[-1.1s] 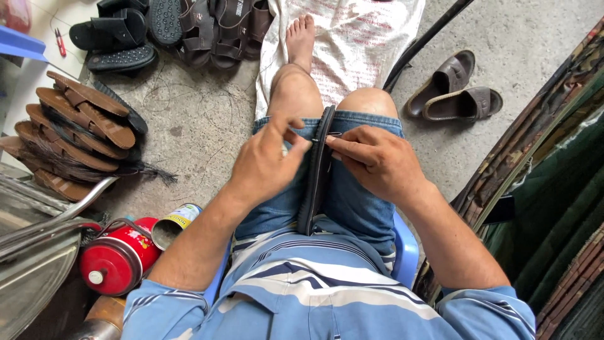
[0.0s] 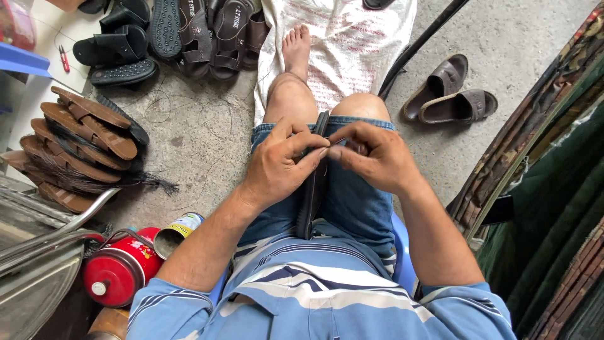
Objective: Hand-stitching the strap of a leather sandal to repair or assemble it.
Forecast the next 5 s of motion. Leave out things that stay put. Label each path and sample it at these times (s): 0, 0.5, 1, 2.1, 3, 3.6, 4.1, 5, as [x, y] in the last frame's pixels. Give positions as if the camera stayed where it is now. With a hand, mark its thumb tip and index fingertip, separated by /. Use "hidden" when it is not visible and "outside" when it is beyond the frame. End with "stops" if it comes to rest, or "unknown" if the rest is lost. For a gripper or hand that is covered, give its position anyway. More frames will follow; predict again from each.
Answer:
dark leather sandal with stitched strap: [313, 178] [313, 179] [314, 180] [317, 175] [314, 173] [313, 177] [309, 177] [318, 153]
thin metal stitching awl: hidden hidden hidden hidden [339, 145] [350, 143] [346, 139] [344, 161]
dark sewing thread: [329, 144] [325, 152] [317, 149] hidden hidden hidden hidden hidden
left hand: [323, 148]/[326, 143] [313, 148]/[317, 142] [320, 147]/[323, 138] [304, 172]/[310, 160] [311, 169]/[308, 134] [75, 121]/[76, 124] unknown
right hand: [332, 155]/[332, 136] [336, 156]/[328, 151] [326, 155]/[317, 138] [545, 97]/[531, 95] [334, 143]/[329, 134] [333, 142]/[334, 138] [328, 138]/[327, 136] [347, 167]/[344, 153]

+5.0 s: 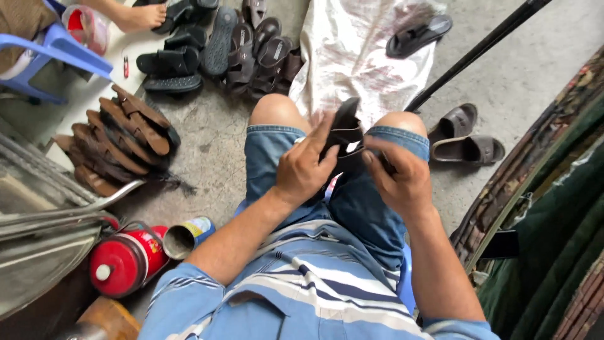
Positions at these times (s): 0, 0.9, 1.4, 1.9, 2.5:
dark leather sandal with stitched strap: [342, 144] [331, 163] [331, 161] [331, 160] [328, 155]
thin metal stitching awl: [363, 151] [343, 154] hidden hidden hidden
left hand: [335, 151]/[331, 119] [329, 175]/[316, 151] [329, 174]/[320, 156] [327, 173]/[322, 154] [324, 172]/[320, 154]
right hand: [365, 158]/[364, 144] [359, 164]/[345, 152] [351, 161]/[330, 149] [352, 163]/[331, 150] [338, 155]/[328, 144]

